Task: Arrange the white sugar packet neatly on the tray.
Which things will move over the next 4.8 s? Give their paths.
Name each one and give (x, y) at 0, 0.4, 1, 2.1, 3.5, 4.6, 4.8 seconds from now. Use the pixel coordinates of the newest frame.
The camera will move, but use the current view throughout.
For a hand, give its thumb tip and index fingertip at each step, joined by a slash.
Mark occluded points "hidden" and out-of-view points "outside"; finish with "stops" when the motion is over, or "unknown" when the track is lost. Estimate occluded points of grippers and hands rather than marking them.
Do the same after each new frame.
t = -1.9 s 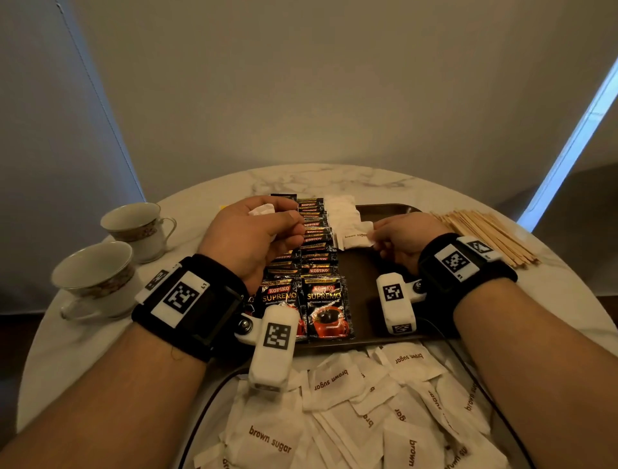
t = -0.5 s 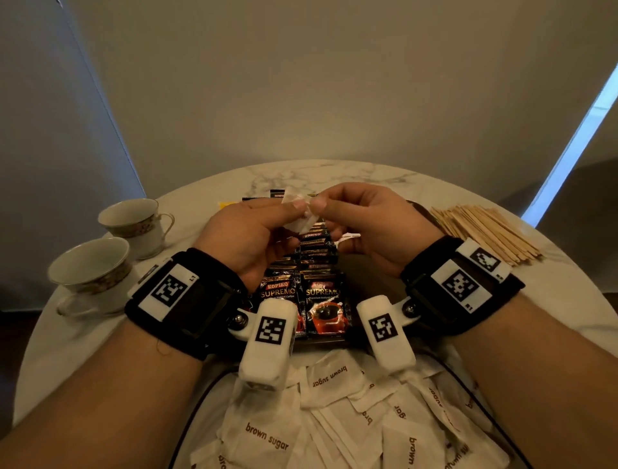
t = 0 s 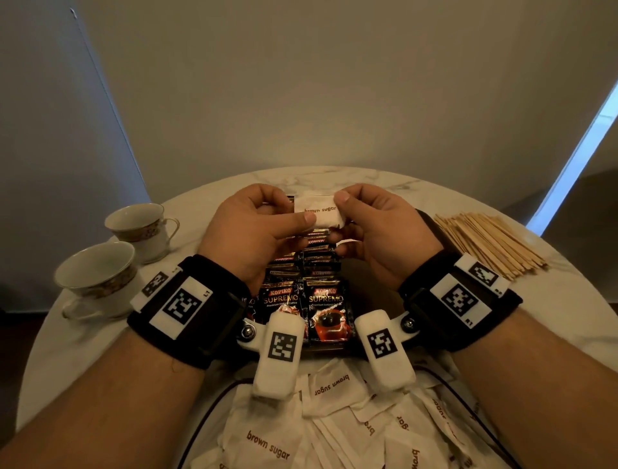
white sugar packet: (319, 211) (320, 215) (321, 212) (356, 250) stops
bunch of white sugar packets: hidden hidden hidden hidden hidden (270, 431) (259, 445)
left hand: (311, 217)/(291, 206) (302, 220)/(307, 196) (302, 223)/(308, 195) (287, 215)/(289, 194) (285, 201)/(283, 188) (273, 301)/(277, 279) outside/(239, 407)
right hand: (339, 195)/(331, 204) (326, 219)/(327, 226) (335, 208)/(331, 212) (372, 244)/(371, 243) (383, 191)/(379, 204) (273, 240)/(283, 226) (252, 451)/(245, 362)

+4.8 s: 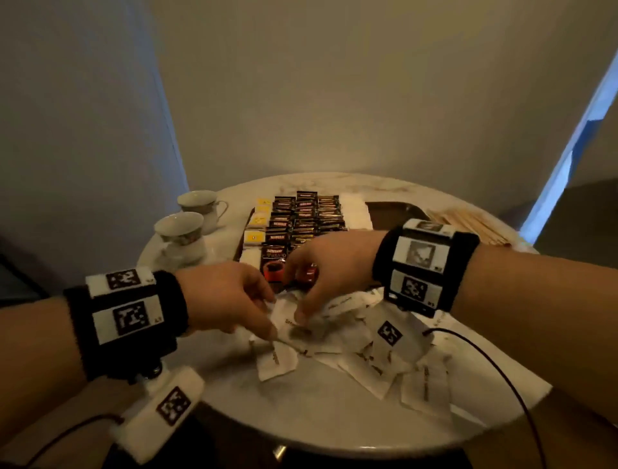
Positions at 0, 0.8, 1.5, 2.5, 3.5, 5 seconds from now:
bunch of white sugar packets: (293, 329) (281, 317) (314, 216) (316, 201) (312, 187) (296, 182)
white sugar packet: hidden hidden hidden (343, 202) (348, 193) (365, 236)
left hand: (278, 339)/(280, 306) (276, 335)/(257, 300) (340, 202)/(336, 205) (320, 180)/(324, 190) (340, 198)/(333, 185) (319, 188)/(313, 186)
right hand: (292, 317)/(283, 281) (282, 343)/(272, 310) (303, 228)/(300, 209) (340, 195)/(346, 194) (337, 200)/(336, 197) (376, 232)/(372, 228)

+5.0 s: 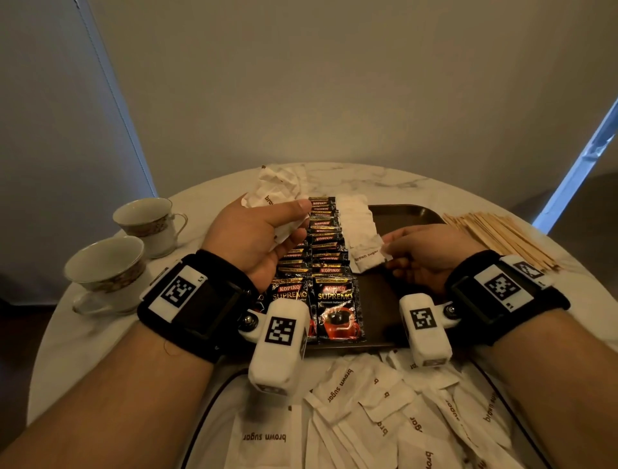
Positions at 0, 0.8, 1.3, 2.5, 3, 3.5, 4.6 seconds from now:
bunch of white sugar packets: (277, 191) (276, 190) (278, 194) (294, 216) (299, 207) (297, 207) (320, 239)
white sugar packet: hidden hidden hidden (360, 215) (343, 222) (373, 255) (368, 268)
left hand: (309, 203)/(301, 198) (309, 202)/(299, 194) (310, 205)/(304, 201) (308, 206)/(313, 208) (330, 223)/(317, 202) (323, 219)/(314, 213) (341, 239)/(342, 231)
right hand: (386, 253)/(380, 247) (384, 248)/(384, 242) (376, 237)/(376, 248) (363, 201)/(358, 203) (356, 221)/(357, 213) (388, 246)/(378, 243) (350, 216)/(337, 224)

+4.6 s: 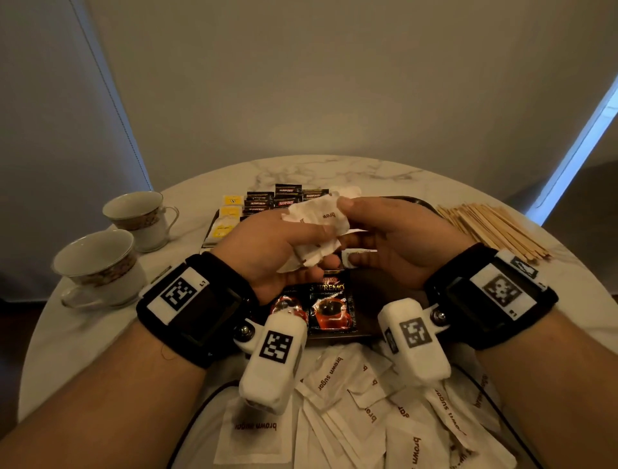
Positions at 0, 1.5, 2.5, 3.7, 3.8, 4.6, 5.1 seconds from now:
bunch of white sugar packets: (311, 230) (291, 212) (280, 210) (315, 250) (316, 252) (296, 218) (284, 216)
white sugar packet: (323, 214) (362, 234) (367, 269) (367, 269) (367, 269) (367, 269) hidden
white sugar packet: hidden hidden hidden (321, 227) (326, 227) (336, 241) (368, 263)
left hand: (332, 230)/(333, 222) (315, 205)/(310, 209) (302, 199)/(302, 202) (319, 257)/(342, 223) (318, 260)/(343, 223) (333, 229)/(326, 225) (316, 219)/(309, 215)
right hand: (341, 207)/(328, 216) (366, 223)/(355, 217) (367, 239)/(357, 239) (333, 218)/(327, 223) (339, 215)/(335, 222) (338, 226)/(338, 228) (377, 252)/(368, 251)

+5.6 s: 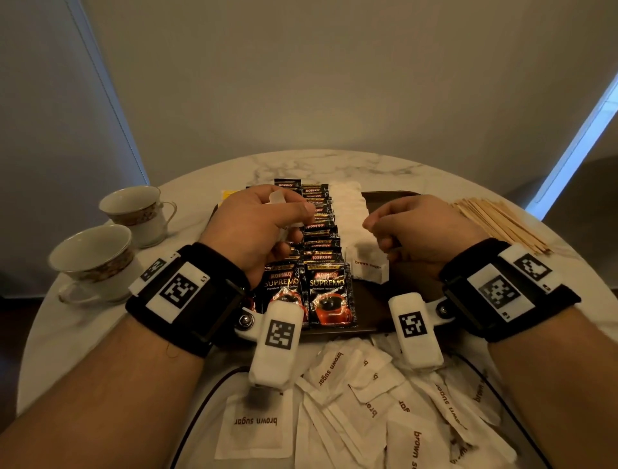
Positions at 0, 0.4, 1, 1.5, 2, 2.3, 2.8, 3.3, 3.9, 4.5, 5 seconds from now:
bunch of white sugar packets: (279, 208) (281, 207) (292, 230) (281, 236) (278, 235) (283, 240) (286, 235) (313, 245) (302, 226) (304, 248) (292, 241)
white sugar packet: (368, 266) (368, 266) (369, 268) (369, 266) (371, 268) (358, 274) (371, 274) (371, 274) (371, 274) (371, 274) hidden
white sugar packet: hidden hidden hidden hidden hidden hidden hidden hidden (338, 224) (367, 244) (370, 279)
left hand: (311, 209)/(304, 205) (306, 209)/(304, 206) (309, 206)/(312, 200) (295, 210)/(299, 201) (293, 207)/(296, 201) (291, 225)/(300, 208) (286, 240)/(295, 211) (319, 255)/(324, 205) (336, 230)/(322, 210) (329, 217)/(317, 229) (313, 208)/(310, 215)
right hand: (371, 229)/(366, 229) (374, 232)/(373, 246) (390, 260)/(390, 263) (389, 258)/(390, 261) (389, 250)/(388, 255) (365, 255)/(360, 262) (388, 241)/(383, 248) (314, 228)/(314, 231) (338, 206)/(333, 210) (382, 234)/(369, 229) (381, 263)/(367, 261)

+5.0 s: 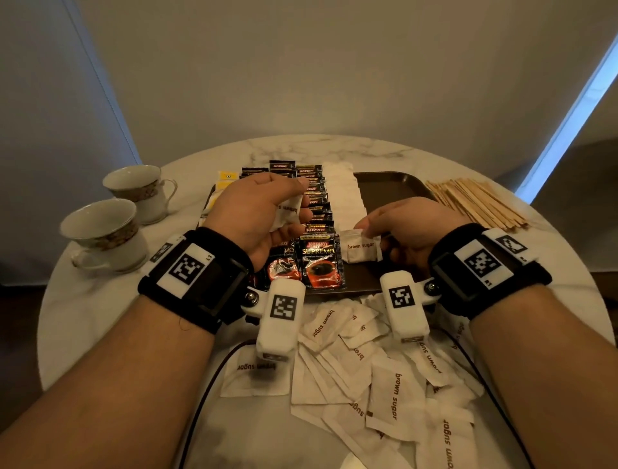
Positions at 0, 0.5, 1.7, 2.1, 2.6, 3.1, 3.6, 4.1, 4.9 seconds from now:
white sugar packet: hidden hidden (335, 193) (340, 205) (367, 248) (364, 253) stops
white sugar packet: hidden hidden hidden hidden hidden hidden (297, 211) (322, 203) (337, 213)
left hand: (307, 180)/(304, 187) (299, 189)/(302, 185) (320, 199)/(318, 201) (326, 199)/(326, 202) (310, 201)/(312, 198) (311, 201)/(313, 197) (295, 225)/(300, 186) (329, 214)/(315, 170) (329, 221)/(308, 204)
right hand: (371, 235)/(358, 233) (353, 218)/(344, 221) (340, 194)/(337, 192) (342, 197)/(338, 193) (369, 237)/(366, 237) (365, 240)/(358, 240) (346, 225)/(338, 229) (327, 204)/(326, 193) (339, 188)/(338, 184)

